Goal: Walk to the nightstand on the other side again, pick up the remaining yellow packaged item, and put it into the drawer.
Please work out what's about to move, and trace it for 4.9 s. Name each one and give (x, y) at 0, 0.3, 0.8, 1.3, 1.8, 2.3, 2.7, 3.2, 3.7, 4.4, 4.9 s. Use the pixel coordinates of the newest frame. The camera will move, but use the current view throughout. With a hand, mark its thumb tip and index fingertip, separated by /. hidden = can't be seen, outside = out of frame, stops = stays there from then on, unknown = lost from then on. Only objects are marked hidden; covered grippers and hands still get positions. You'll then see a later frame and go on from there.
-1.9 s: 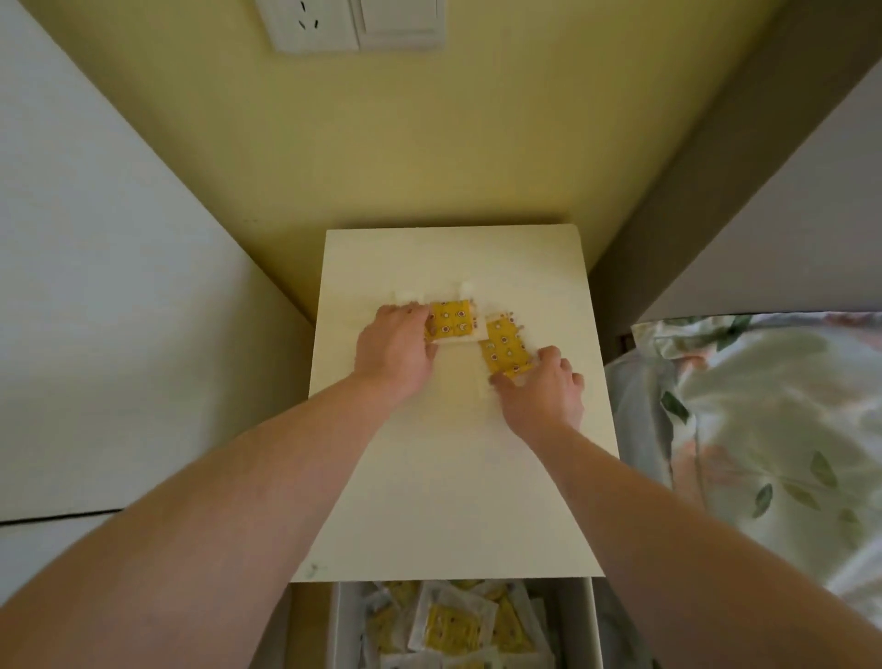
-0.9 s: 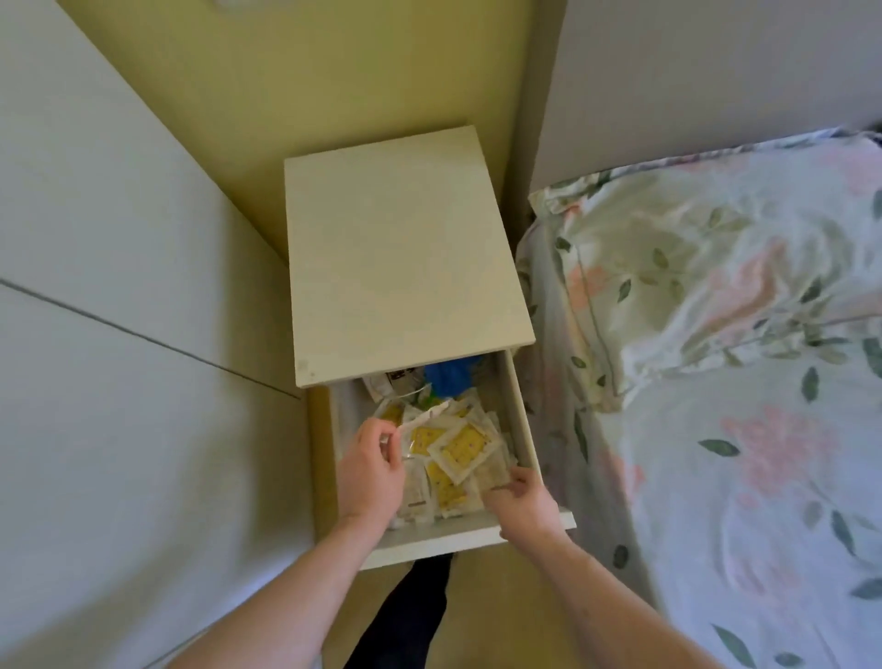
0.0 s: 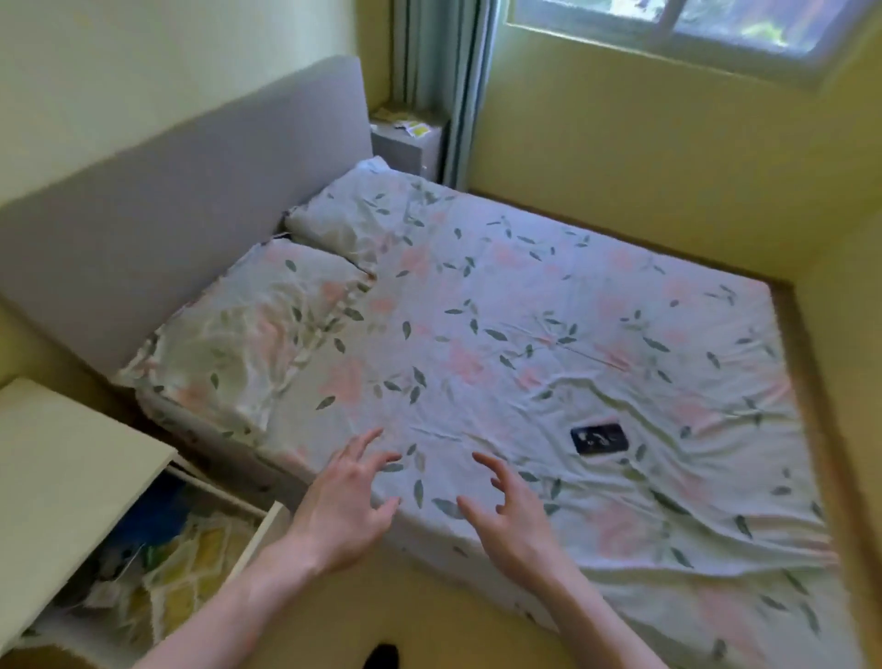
left hand: (406, 492)/(406, 451) (658, 560)/(653, 500) outside outside outside outside outside outside outside (873, 65)/(860, 55) (806, 63)/(797, 54)
right hand: (462, 493)/(474, 453) (745, 602)/(747, 542) outside outside outside outside outside outside outside outside (808, 35)/(796, 26)

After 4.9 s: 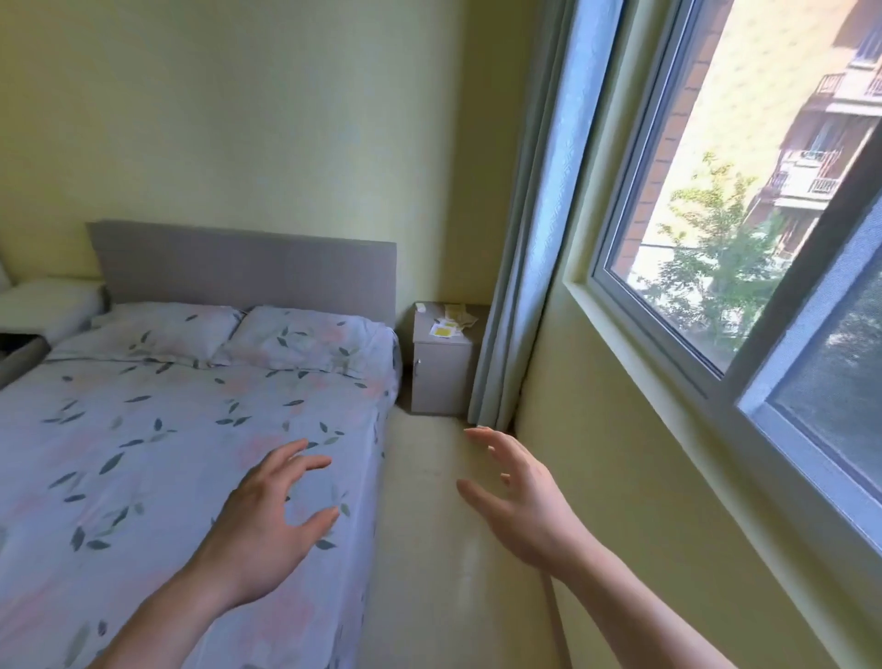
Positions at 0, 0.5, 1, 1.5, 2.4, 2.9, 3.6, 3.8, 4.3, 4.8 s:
yellow patch packet: (444, 331) (444, 331) (444, 331) (444, 331) (444, 331) (444, 335) (438, 336) (429, 331) (436, 327) (435, 298)
pair of yellow patch packets: hidden hidden (450, 325) (450, 325) (450, 325) (448, 325) (455, 327) (449, 331) (465, 325) (466, 294)
left hand: (335, 513)/(332, 467) (442, 322)/(440, 302) (446, 281)/(444, 270) (428, 263)/(425, 258) (437, 311)/(430, 312) (436, 333)/(433, 330) (432, 329)/(429, 327) (426, 323)/(424, 322) (430, 313)/(433, 319) (430, 291)/(431, 291)
right hand: (461, 483)/(466, 435) (495, 331)/(497, 310) (485, 278)/(485, 269) (460, 267)/(460, 260) (454, 306)/(460, 307) (445, 319)/(448, 322) (455, 320)/(457, 323) (449, 323)/(453, 325) (464, 317)/(465, 320) (467, 286)/(468, 289)

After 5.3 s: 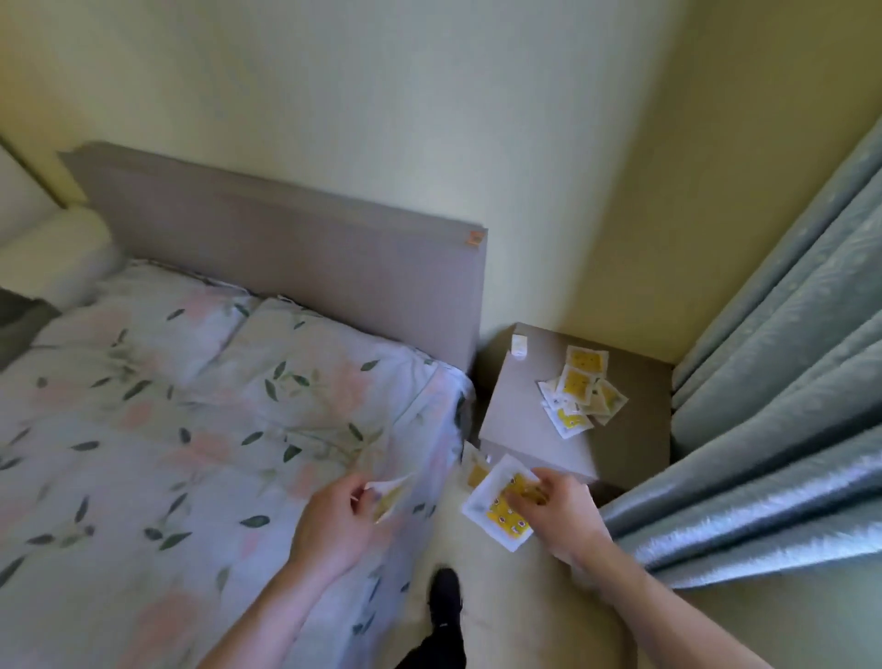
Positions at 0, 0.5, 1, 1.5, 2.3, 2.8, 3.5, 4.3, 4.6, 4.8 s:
yellow patch packet: (389, 497) outside outside hidden hidden hidden hidden hidden outside outside
pair of yellow patch packets: (506, 502) outside outside hidden hidden hidden hidden hidden outside outside
left hand: (374, 489)/(370, 510) outside unknown
right hand: (512, 497)/(526, 508) outside unknown

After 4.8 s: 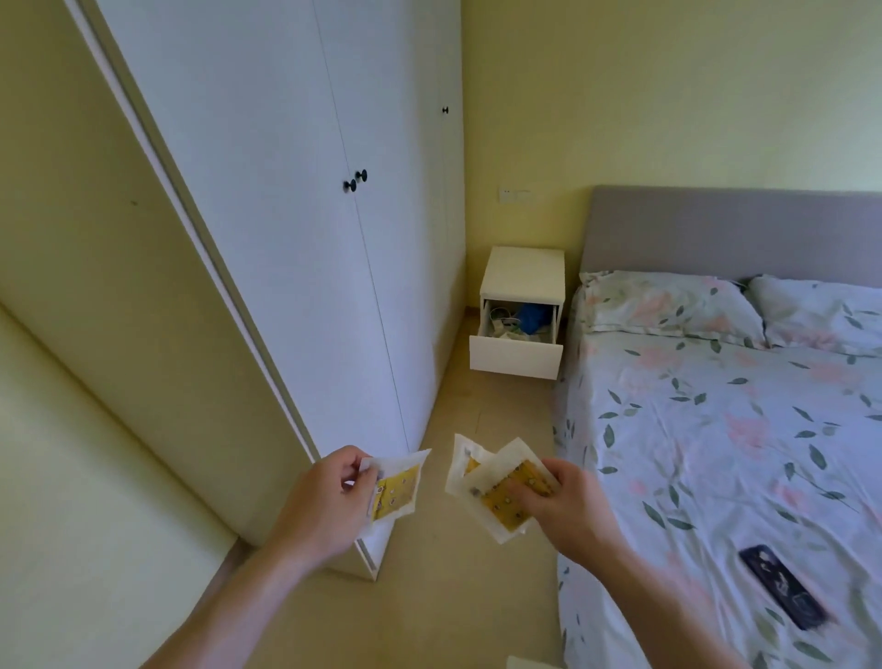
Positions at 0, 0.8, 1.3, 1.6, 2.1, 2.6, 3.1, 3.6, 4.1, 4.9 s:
yellow patch packet: (394, 490) (472, 322) (492, 287) (499, 280) (517, 281) (509, 276) (509, 276) hidden hidden hidden
pair of yellow patch packets: (502, 488) (519, 305) (549, 274) (549, 260) (550, 270) (535, 289) (535, 295) (526, 267) hidden hidden
left hand: (372, 463)/(373, 489) (462, 308)/(463, 317) (484, 280)/(486, 284) (492, 275)/(493, 279) (511, 280)/(511, 283) (498, 299)/(498, 298) (500, 297)/(501, 296) (517, 273)/(519, 273) (548, 250)/(556, 249) (632, 315)/(662, 308)
right hand: (507, 481)/(511, 488) (529, 309)/(529, 312) (554, 280)/(554, 279) (555, 266)/(555, 269) (554, 279)/(555, 282) (540, 296)/(539, 298) (537, 299)/(540, 305) (546, 270)/(551, 274) (571, 250)/(588, 252) (658, 330)/(701, 328)

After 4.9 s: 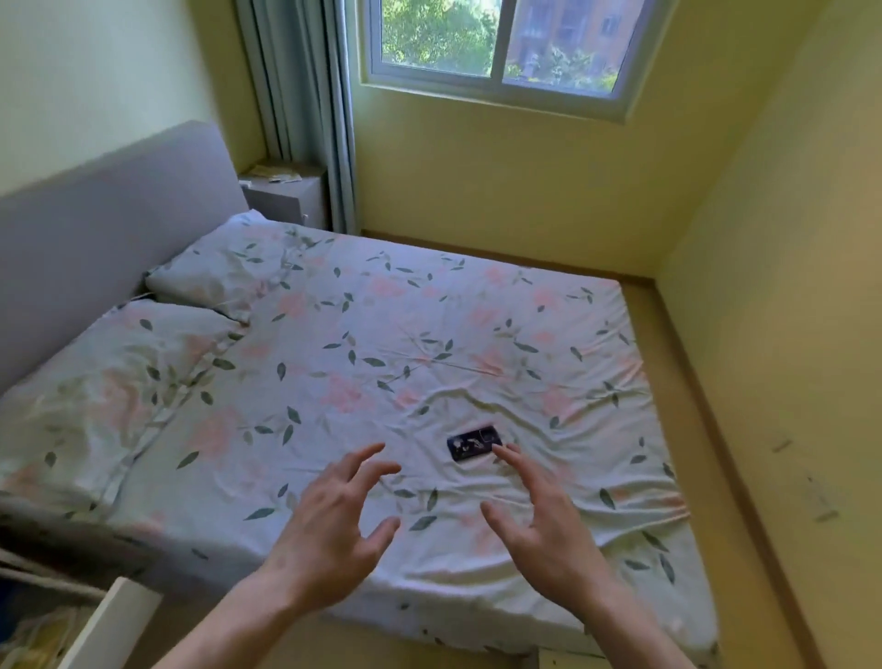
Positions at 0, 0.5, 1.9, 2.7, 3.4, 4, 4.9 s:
left hand: (398, 519)/(399, 465) (664, 450)/(663, 402) (852, 284)/(838, 257) (752, 184)/(743, 167) (680, 123)/(671, 112) (622, 111)/(613, 102) (485, 82)/(476, 74)
right hand: (480, 501)/(488, 443) (715, 448)/(717, 403) outside/(878, 240) (783, 167)/(770, 150) (694, 118)/(687, 105) (626, 102)/(615, 93) (489, 80)/(479, 72)

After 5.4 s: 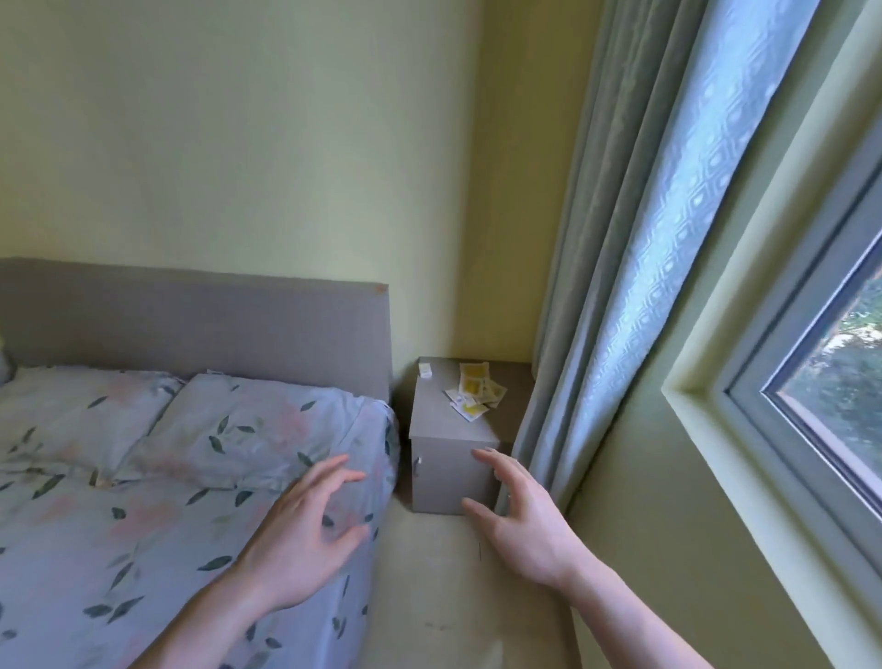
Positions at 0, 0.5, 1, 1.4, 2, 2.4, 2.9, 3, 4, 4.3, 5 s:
yellow patch packet: (471, 388) (471, 388) (471, 388) (471, 388) (467, 389) (449, 376) (432, 385) (431, 387) (452, 410) (449, 409) (467, 412)
white-backed patch packet: hidden hidden (487, 397) (487, 397) (485, 389) (489, 372) (474, 400) (470, 411) (493, 397) stops
left hand: (367, 521)/(367, 478) (412, 374)/(415, 357) (446, 354)/(446, 351) (457, 365)/(452, 365) (458, 385)/(457, 390) (441, 378)/(440, 370) (424, 383)/(428, 377) (422, 386)/(426, 379) (458, 387)/(448, 386) (449, 388)/(451, 387) (467, 393)/(462, 392)
right hand: (467, 498)/(473, 448) (477, 378)/(482, 357) (488, 351)/(494, 347) (487, 364)/(492, 365) (483, 398)/(486, 396) (495, 374)/(498, 374) (480, 395)/(482, 396) (475, 400)/(478, 406) (493, 383)/(494, 385) (496, 388)/(495, 389) (499, 391)/(496, 391)

